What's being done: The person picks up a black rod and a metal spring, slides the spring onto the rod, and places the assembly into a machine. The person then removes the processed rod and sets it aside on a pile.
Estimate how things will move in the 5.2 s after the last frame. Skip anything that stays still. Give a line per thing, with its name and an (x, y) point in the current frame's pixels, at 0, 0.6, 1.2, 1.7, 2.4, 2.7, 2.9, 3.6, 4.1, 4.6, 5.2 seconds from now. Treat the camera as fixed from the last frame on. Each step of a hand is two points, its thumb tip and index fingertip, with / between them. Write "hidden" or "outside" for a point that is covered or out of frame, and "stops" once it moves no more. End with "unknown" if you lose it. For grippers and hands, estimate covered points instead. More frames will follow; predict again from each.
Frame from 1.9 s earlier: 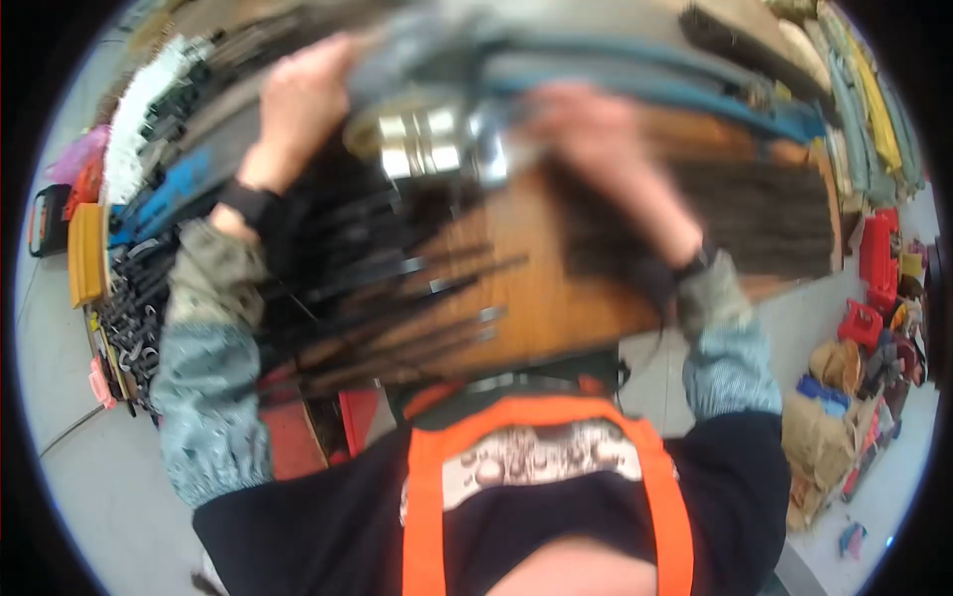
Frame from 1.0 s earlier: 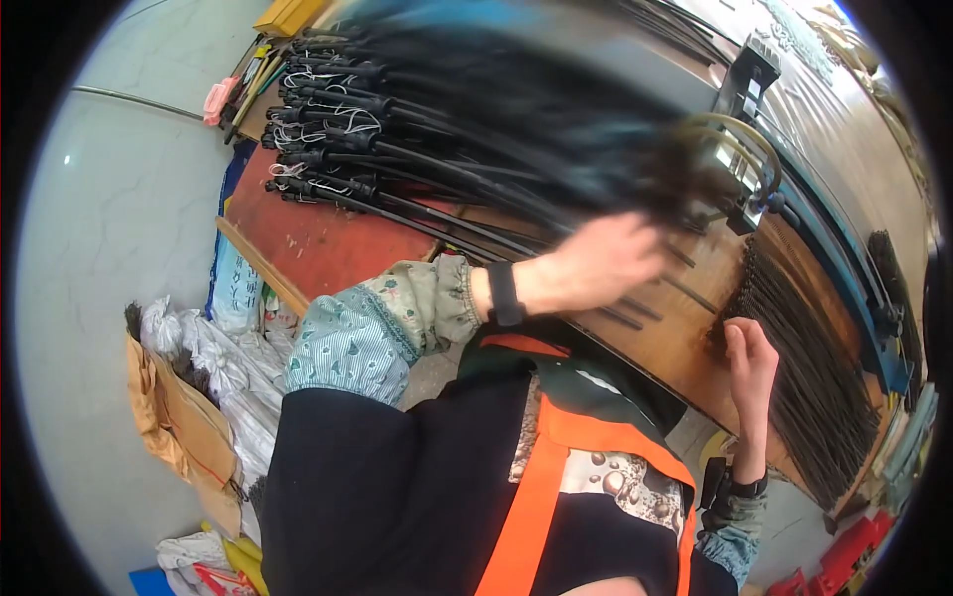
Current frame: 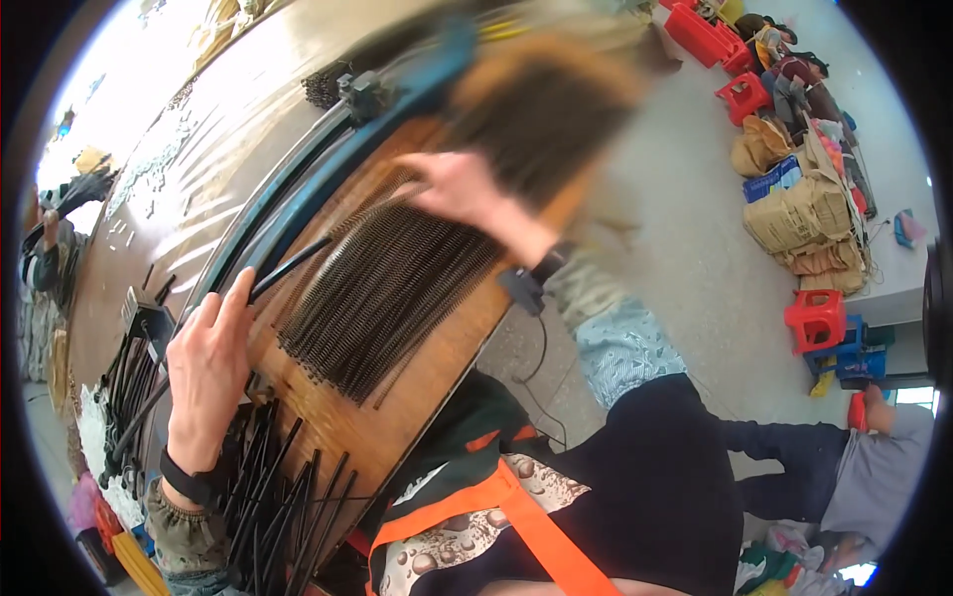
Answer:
black rod: (194, 346) (170, 405) (199, 447) (134, 469) (176, 479) (175, 414) (171, 414) (172, 419) (174, 423) hidden hidden
long metal coil spring: (410, 191) (286, 280) (261, 338) (82, 365) hidden hidden hidden hidden hidden hidden hidden
thin metal guide rod of the machine: (268, 186) (268, 186) (268, 186) (231, 231) (254, 212) (275, 207) (264, 210) (258, 205) stops
left hand: (238, 317)/(245, 274) (191, 386)/(188, 340) (187, 435)/(178, 403) (120, 502)/(105, 488) (159, 454)/(150, 446) (167, 380)/(163, 383) (171, 367)/(167, 370) (171, 371)/(170, 377) (173, 375)/(173, 381) (173, 419)/(165, 416) (240, 468)/(234, 467)
right hand: (405, 198)/(402, 160) (310, 288)/(298, 262) (258, 323)/(235, 309) (157, 354)/(155, 348) (224, 244)/(220, 244) (260, 200)/(258, 195) (257, 199)/(256, 194) (252, 265)/(237, 255) (253, 326)/(246, 313) (320, 352)/(320, 332) (309, 331)/(314, 316)

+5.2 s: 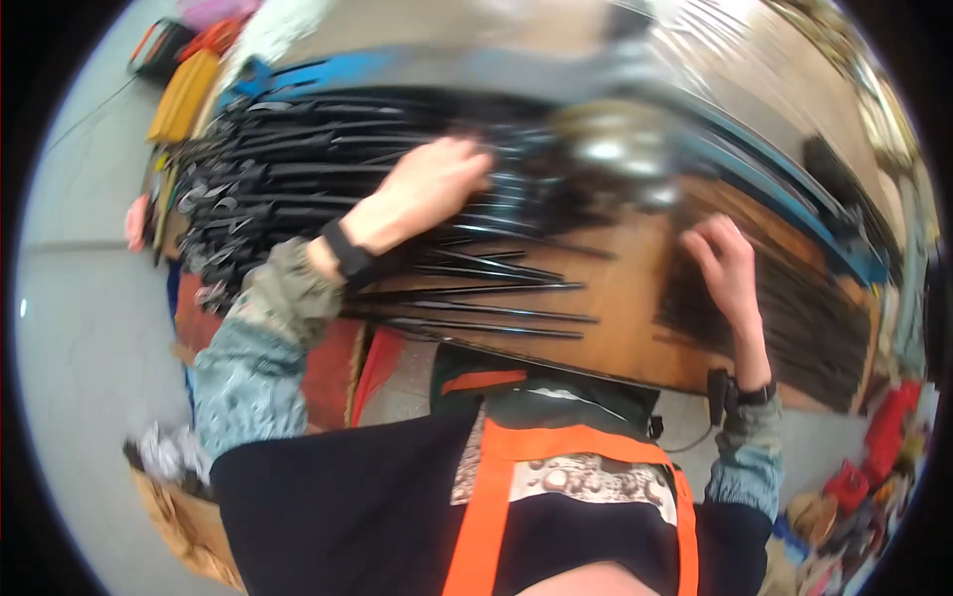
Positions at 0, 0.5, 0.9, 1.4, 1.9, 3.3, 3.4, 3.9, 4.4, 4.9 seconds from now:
black rod: (380, 176) (516, 223) (649, 178) (740, 187) (752, 183) outside (368, 5) (358, 30) (344, 57) (425, 48)
long metal coil spring: hidden (773, 328) (809, 325) (822, 319) (819, 293) outside outside outside hidden hidden
thin metal guide rod of the machine: (759, 149) (759, 149) (759, 149) (759, 149) (759, 149) (746, 142) (740, 135) (717, 123) (741, 141) (739, 149)
left hand: (481, 181)/(477, 172) (567, 251)/(600, 239) (658, 218)/(689, 211) (755, 218)/(781, 221) (759, 213)/(787, 217) outside (385, 7)/outside (371, 34)/(377, 8) (393, 48)/(410, 32) (557, 61)/(547, 55)
right hand: (688, 240)/(698, 240) (677, 285)/(679, 273) (735, 276)/(773, 256) (803, 272)/(823, 261) (801, 259)/(822, 247) (624, 53)/(620, 47) (616, 49)/(613, 43) (564, 47)/(574, 52) (721, 113)/(717, 115) (769, 155)/(773, 159)

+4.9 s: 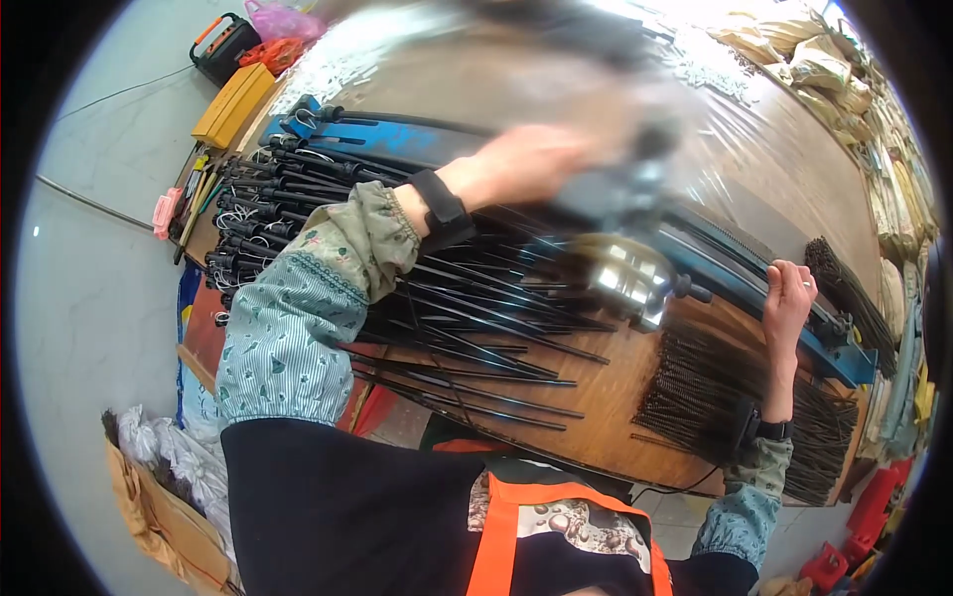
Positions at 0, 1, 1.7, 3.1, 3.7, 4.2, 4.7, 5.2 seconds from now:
black rod: (469, 134) (505, 139) hidden hidden hidden hidden hidden hidden
black rod: hidden hidden (433, 243) (700, 242) (725, 285) (678, 246) (582, 120) (402, 118)
long metal coil spring: hidden hidden hidden (781, 383) (781, 393) (755, 367) (758, 168) (602, 63)
left hand: (586, 166)/(579, 159) (595, 167)/(582, 163) (514, 245)/(502, 239) (701, 269)/(738, 267) (724, 314)/(752, 315) (677, 270)/(714, 275) (580, 123)/(609, 106) (414, 125)/(420, 96)
right hand: (771, 265)/(775, 268) (691, 303)/(699, 291) (668, 342)/(684, 340) (757, 357)/(786, 337) (767, 367)/(794, 354) (738, 356)/(754, 333) (724, 276)/(731, 265) (609, 165)/(612, 155)

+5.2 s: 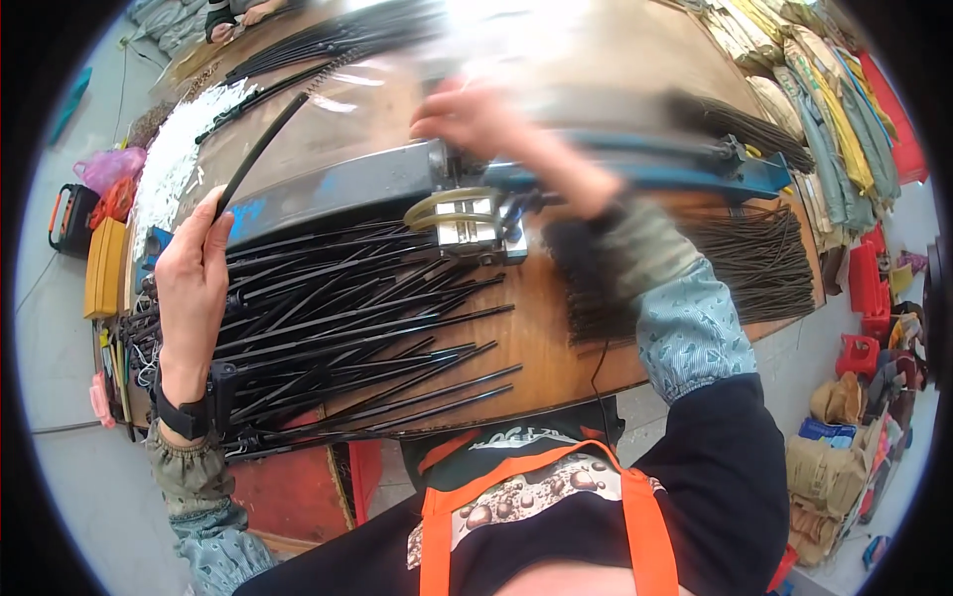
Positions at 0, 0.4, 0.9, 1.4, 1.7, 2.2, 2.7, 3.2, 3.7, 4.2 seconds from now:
black rod: (213, 216) (224, 203) (280, 175) (296, 180) (300, 174) (292, 177) (284, 132) hidden hidden hidden
black rod: hidden hidden hidden hidden hidden hidden hidden (319, 312) (345, 327) (436, 303)
long metal coil spring: hidden hidden hidden hidden hidden hidden hidden hidden (672, 275) (699, 296)
thin metal guide rod of the machine: (581, 134) (574, 135) (607, 143) (596, 138) (603, 130) stops
left hand: (224, 215)/(218, 188) (240, 195)/(236, 168) (390, 156)/(386, 145) (410, 147)/(393, 157) (412, 147)/(401, 152) (389, 148)/(383, 153) (331, 132)/(335, 116) (403, 305)/(390, 293) (467, 311)/(474, 289) (509, 312)/(517, 295)
right hand: (412, 139)/(413, 129) (408, 142)/(420, 139) (625, 133)/(626, 135) (615, 136)/(620, 135) (619, 147)/(615, 131) (548, 214)/(547, 200) (639, 266)/(672, 256) (557, 286)/(578, 277) (570, 285)/(561, 274) (585, 298)/(592, 265)

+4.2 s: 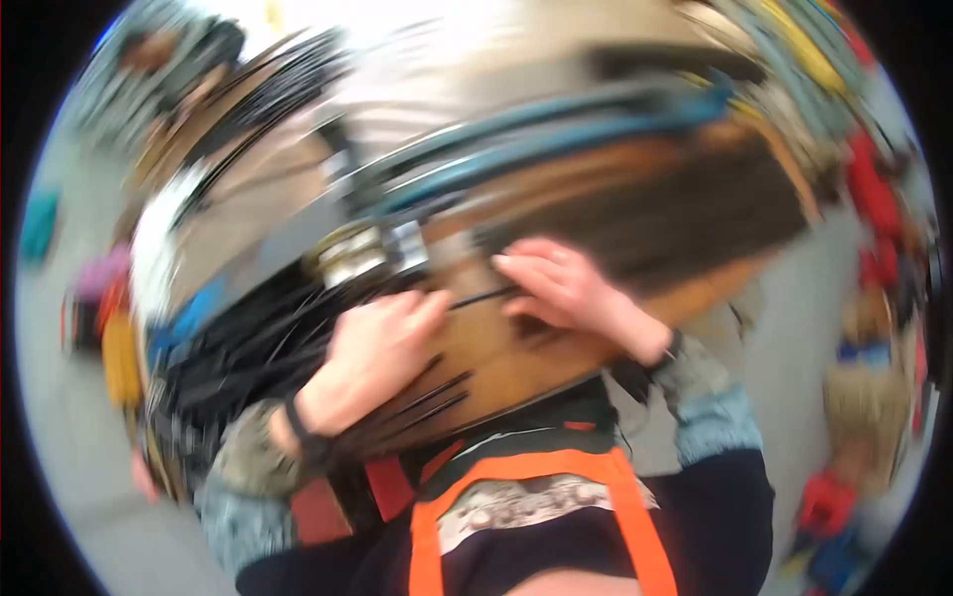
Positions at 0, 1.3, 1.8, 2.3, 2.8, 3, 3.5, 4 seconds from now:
black rod: (357, 335) (469, 190) (363, 218) (336, 253) (166, 270) (161, 325) (184, 312) (219, 264)
long metal coil spring: (640, 253) (644, 205) (539, 206) (507, 215) (256, 98) (230, 160) hidden hidden
thin metal guide rod of the machine: (499, 112) (499, 112) (499, 112) (499, 112) (479, 120) (473, 128) (491, 118) (506, 126)
left hand: (429, 326)/(432, 308) (462, 206)/(493, 176) (364, 229)/(397, 194) (344, 251)/(364, 221) (178, 261)/(172, 248) (174, 308)/(168, 296) (250, 259)/(248, 245) (320, 201)/(310, 206)
right hand: (518, 290)/(506, 256) (595, 189)/(600, 169) (544, 214)/(542, 203) (487, 213)/(485, 187) (340, 178)/(338, 166) (317, 192)/(320, 187) (477, 120)/(476, 120) (518, 115)/(527, 112)

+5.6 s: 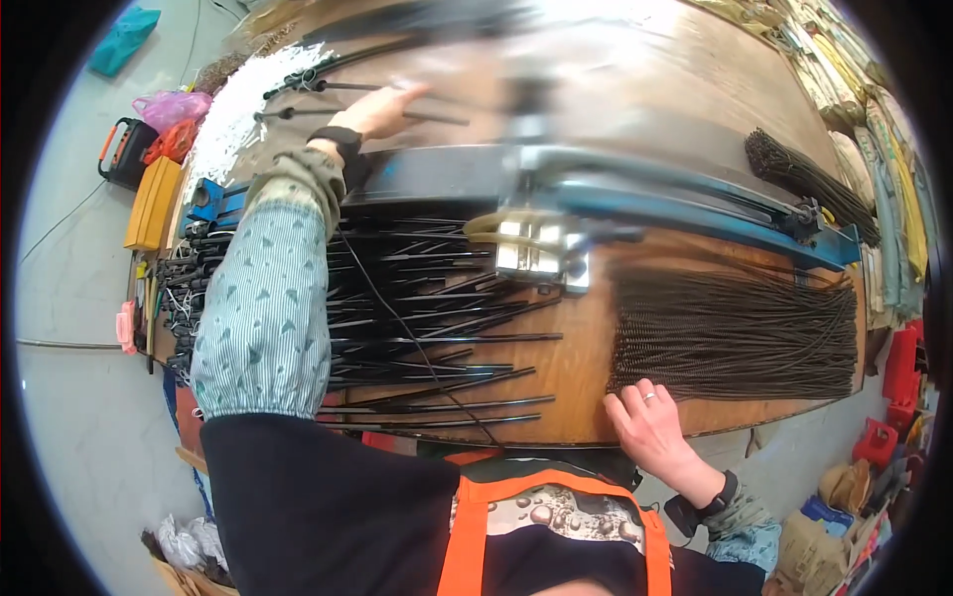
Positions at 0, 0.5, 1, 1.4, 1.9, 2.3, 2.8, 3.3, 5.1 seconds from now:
black rod: (365, 113) (370, 119) (376, 127) (383, 135) stops
black rod: hidden hidden (371, 311) (500, 352) (498, 363) (512, 359) (547, 367) (645, 225) (329, 105)
long metal coil spring: hidden (729, 390) (732, 381) (744, 401) (731, 398) (734, 398) (752, 387) (763, 361) (582, 8)
thin metal guide rod of the machine: (663, 164) (663, 164) (663, 164) (663, 164) (663, 164) (663, 164) (663, 164) (663, 164) (725, 187)
left hand: (410, 111)/(422, 82) (397, 204)/(392, 199) (474, 319)/(476, 309) (567, 370)/(572, 361) (553, 368)/(533, 369) (564, 370)/(534, 381) (589, 368)/(570, 370) (645, 248)/(679, 236) (338, 117)/(348, 78)
right hand: (623, 417)/(617, 400) (630, 384)/(617, 370) (635, 359)/(633, 354) (632, 379)/(634, 364) (632, 403)/(636, 385) (628, 416)/(631, 403) (658, 390)/(678, 360) (743, 319)/(776, 287) (595, 160)/(595, 153)

